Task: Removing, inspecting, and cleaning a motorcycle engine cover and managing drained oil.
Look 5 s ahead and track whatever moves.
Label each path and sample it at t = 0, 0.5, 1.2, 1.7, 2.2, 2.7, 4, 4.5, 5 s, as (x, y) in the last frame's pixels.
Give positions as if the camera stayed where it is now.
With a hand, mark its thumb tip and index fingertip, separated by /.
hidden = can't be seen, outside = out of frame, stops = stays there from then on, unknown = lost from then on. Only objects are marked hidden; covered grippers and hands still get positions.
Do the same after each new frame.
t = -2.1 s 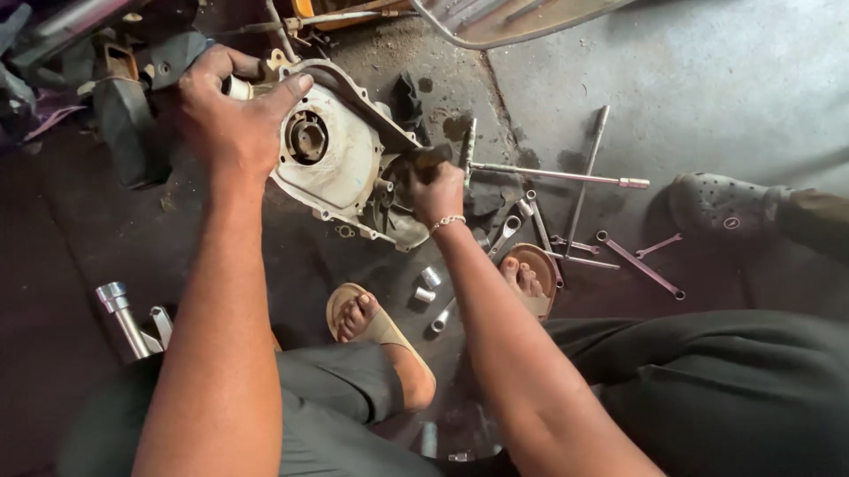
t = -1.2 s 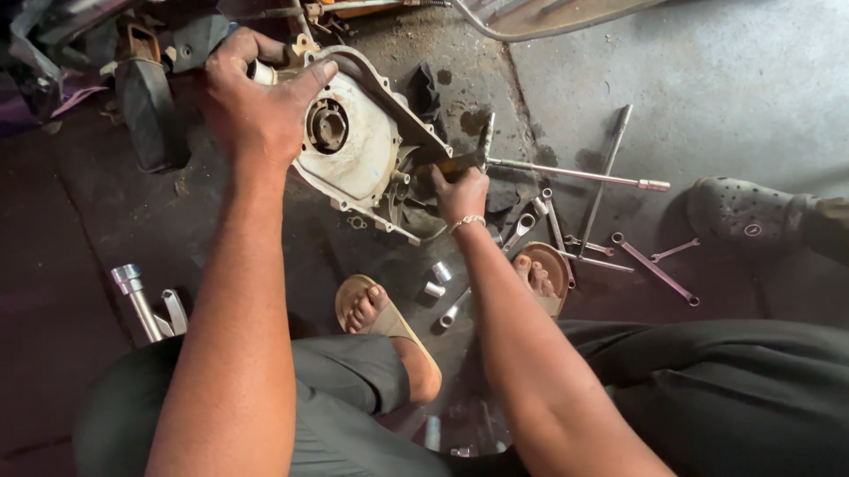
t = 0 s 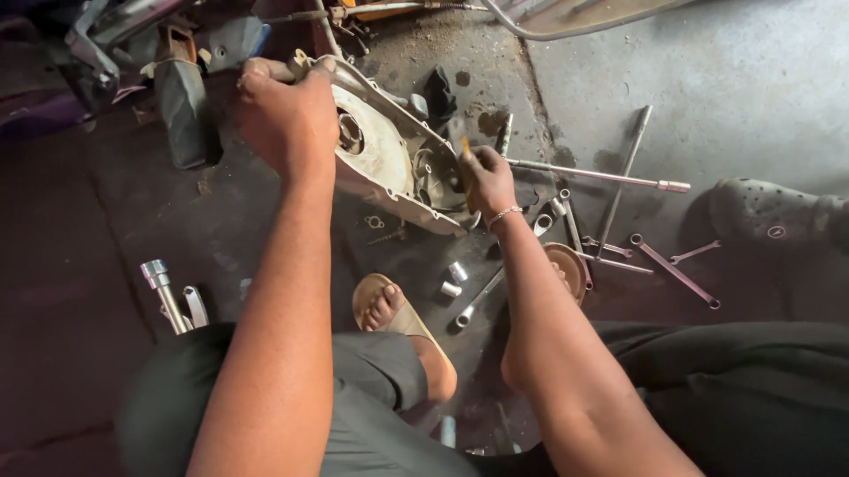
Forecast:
metal engine cover: (382, 151) (394, 146) (392, 143) (390, 144) (390, 147) (388, 145) (393, 144) (400, 143) (409, 144)
left hand: (327, 59)/(297, 77) (328, 57)/(300, 77) (327, 66)/(300, 85) (331, 64)/(297, 81) (332, 67)/(299, 82) (341, 63)/(309, 76) (352, 68)/(318, 80) (351, 67)/(314, 80) (369, 67)/(331, 76)
right hand: (464, 154)/(461, 159) (472, 163)/(480, 162) (466, 159)/(471, 152) (470, 170)/(475, 155) (465, 156)/(471, 155) (434, 131)/(439, 124) (440, 130)/(451, 128) (455, 153)/(460, 150) (471, 147)/(476, 134)

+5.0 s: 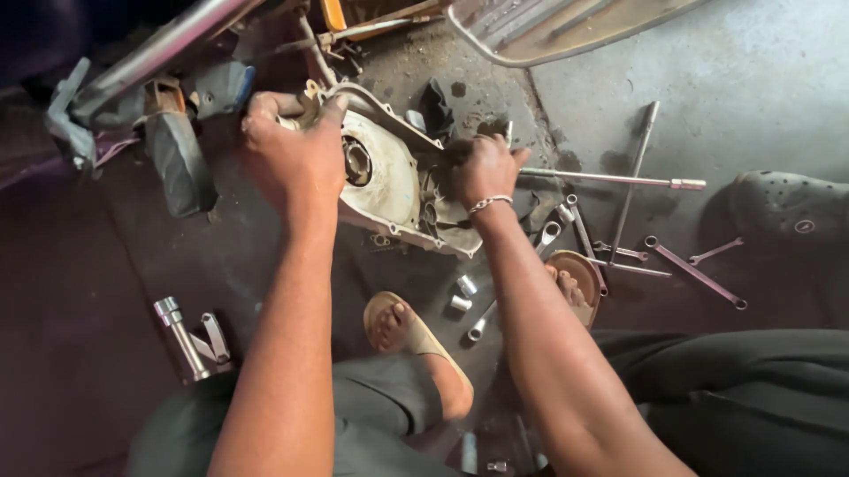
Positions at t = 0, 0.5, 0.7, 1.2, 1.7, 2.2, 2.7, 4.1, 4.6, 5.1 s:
metal engine cover: (390, 172) (395, 174) (397, 171) (404, 172) (422, 195) (465, 201) (340, 191) hidden hidden hidden
yellow scraper blade: hidden hidden hidden hidden (578, 184) (596, 237) stops
black cleaning rag: (528, 207) (528, 207) (528, 207) (528, 207) (528, 207) (518, 222) (529, 163) hidden (471, 330) hidden
left hand: (341, 99)/(302, 113) (343, 93)/(306, 107) (348, 95)/(307, 106) (342, 126)/(288, 81) (381, 178)/(352, 137) (474, 229)/(469, 205) (301, 173)/(231, 124) unknown
right hand: (464, 159)/(467, 146) (467, 155)/(459, 150) (452, 154)/(451, 149) (521, 171)/(531, 170) (539, 197)/(565, 186) (499, 192)/(505, 177) (570, 119)/(562, 127) (605, 106)/(573, 80) (496, 228)/(491, 186) (669, 171)/(637, 148)

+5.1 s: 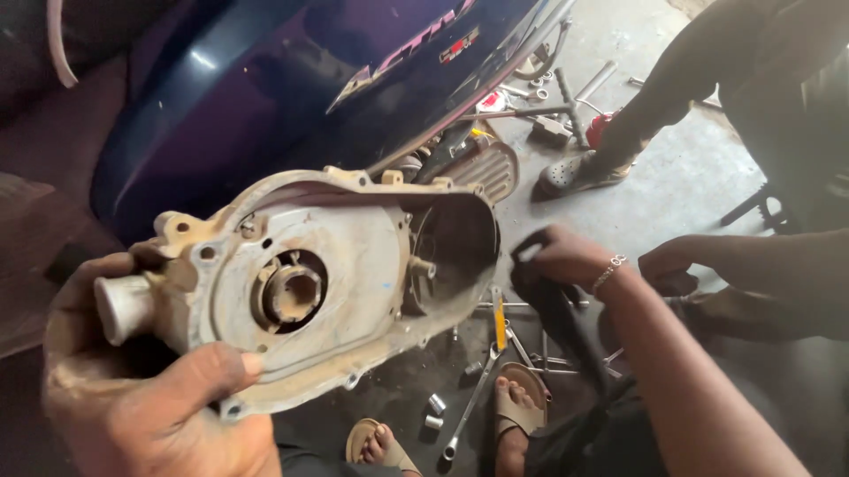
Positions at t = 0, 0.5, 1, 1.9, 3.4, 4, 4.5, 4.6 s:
metal engine cover: (332, 285) (361, 247) (354, 216) (339, 219) (394, 222) (363, 219) (306, 252) (299, 258)
black cleaning rag: (547, 298) (490, 304) (499, 285) (495, 291) (468, 285) (496, 260) (431, 308) (433, 313)
left hand: (223, 339)/(212, 317) (290, 283)/(187, 223) (294, 267)/(142, 225) (269, 259)/(159, 220) (391, 288)/(307, 225) (317, 250)/(217, 197) (264, 293)/(170, 230) (255, 298)/(162, 233)
right hand: (520, 279)/(507, 272) (482, 259)/(466, 238) (496, 251)/(485, 230) (488, 309)/(465, 268) (482, 262)/(474, 270) (511, 266)/(500, 241) (445, 333)/(425, 308) (443, 339)/(434, 312)

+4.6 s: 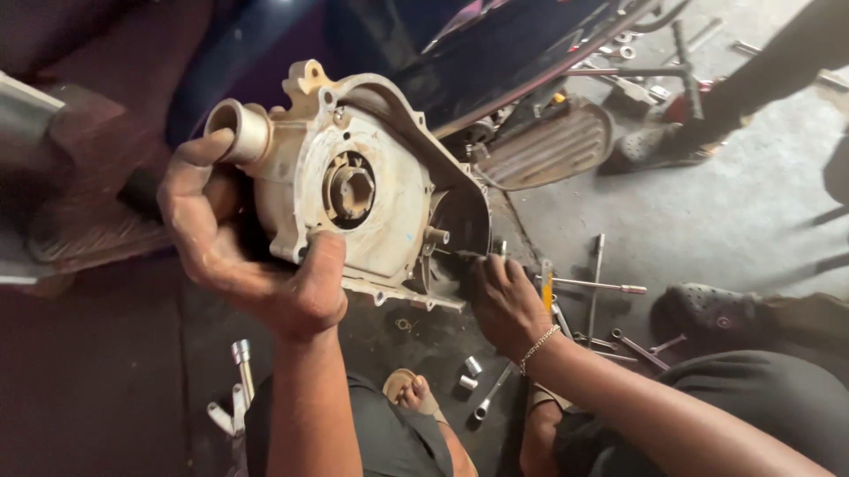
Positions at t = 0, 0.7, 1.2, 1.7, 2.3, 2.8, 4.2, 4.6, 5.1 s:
metal engine cover: (369, 199) (145, 265) (198, 280) (226, 283) (237, 279) (213, 285) (188, 267) (214, 280) (245, 269)
black cleaning rag: (471, 278) (430, 297) (404, 284) (406, 272) (392, 272) (388, 292) (353, 296) (404, 260) (351, 266)
left hand: (317, 237)/(225, 149) (11, 352)/outside (58, 358)/outside (66, 331)/outside (99, 327)/(119, 305) (213, 349)/(197, 310) (266, 332)/(171, 300) (261, 343)/(186, 291) (295, 336)/(219, 282)
right hand: (481, 306)/(475, 278) (430, 306)/(451, 294) (366, 272)/(387, 274) (368, 269)/(384, 269) (364, 258)/(389, 266) (363, 280)/(374, 267) (370, 318)/(351, 313) (413, 204)/(402, 192) (368, 291)/(340, 254)

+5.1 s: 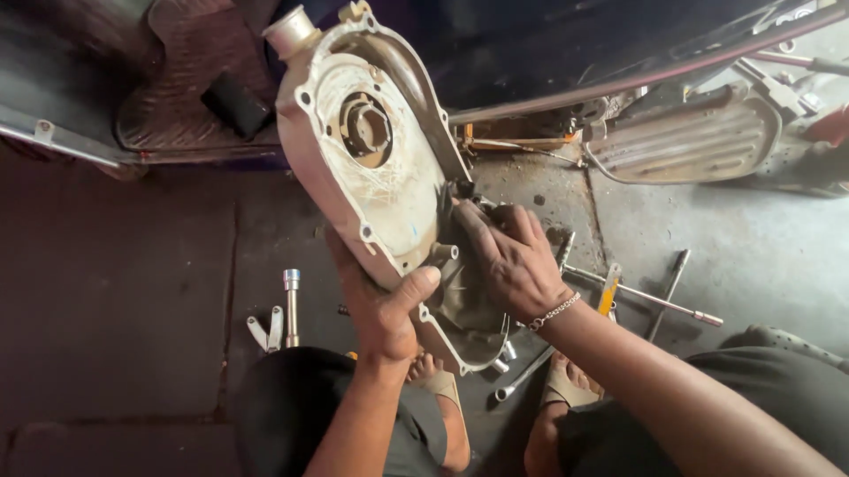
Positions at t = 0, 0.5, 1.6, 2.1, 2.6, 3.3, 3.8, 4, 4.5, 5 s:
metal engine cover: (391, 192) (395, 200) (314, 168) (303, 209) (332, 178) (335, 171) (322, 183) (335, 185) (354, 192) (348, 208)
black cleaning rag: (471, 219) (551, 244) (532, 265) (538, 266) (456, 249) (448, 266) (463, 263) (450, 239) (459, 247) (464, 306)
left hand: (431, 276)/(357, 199) (414, 275)/(354, 197) (375, 282)/(338, 221) (394, 314)/(359, 259) (406, 302)/(385, 244) (411, 298)/(384, 237) (413, 295)/(400, 253) (427, 304)/(427, 261) (442, 307)/(432, 252) (419, 310)/(408, 267)
right hand: (480, 250)/(463, 203) (550, 248)/(549, 234) (546, 287)/(521, 268) (546, 278)/(525, 252) (463, 283)/(439, 255) (445, 270)/(446, 260) (463, 253)/(470, 258) (439, 265)/(443, 240) (442, 259)/(464, 243) (452, 287)/(448, 294)

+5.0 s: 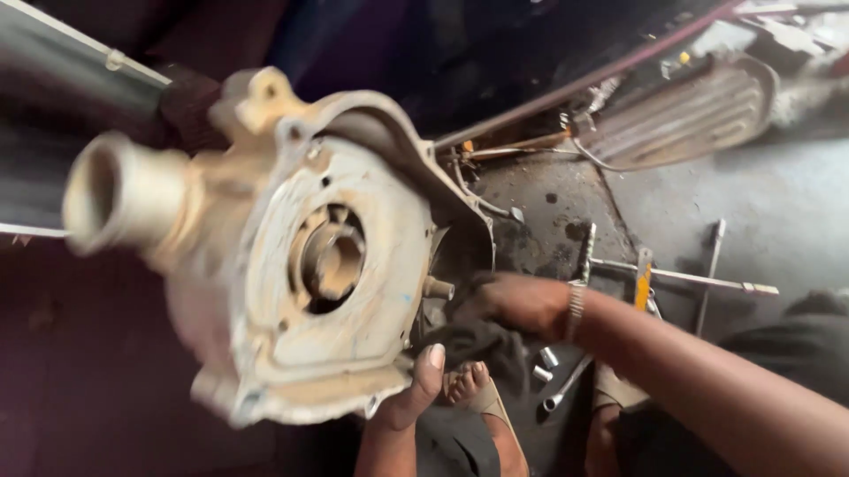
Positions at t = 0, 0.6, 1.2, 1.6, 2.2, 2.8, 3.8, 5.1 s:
metal engine cover: (338, 258) (314, 273) (325, 251) (390, 241) (375, 238) (451, 231) (470, 255) (410, 229)
black cleaning rag: (480, 338) (581, 307) (524, 259) (446, 272) (516, 327) (462, 244) (544, 290) (489, 249)
left hand: (430, 354)/(410, 310) (394, 333)/(331, 282) (402, 342)/(312, 290) (454, 347)/(429, 275) (409, 319)/(371, 257) (484, 335)/(454, 272) (507, 339)/(449, 265) (462, 316)/(376, 242)
right hand: (464, 320)/(463, 327) (561, 317)/(543, 298) (522, 227)/(507, 208) (479, 328)/(453, 248) (511, 328)/(475, 310) (457, 319)/(420, 300) (524, 257)/(540, 244) (486, 267)/(489, 249)

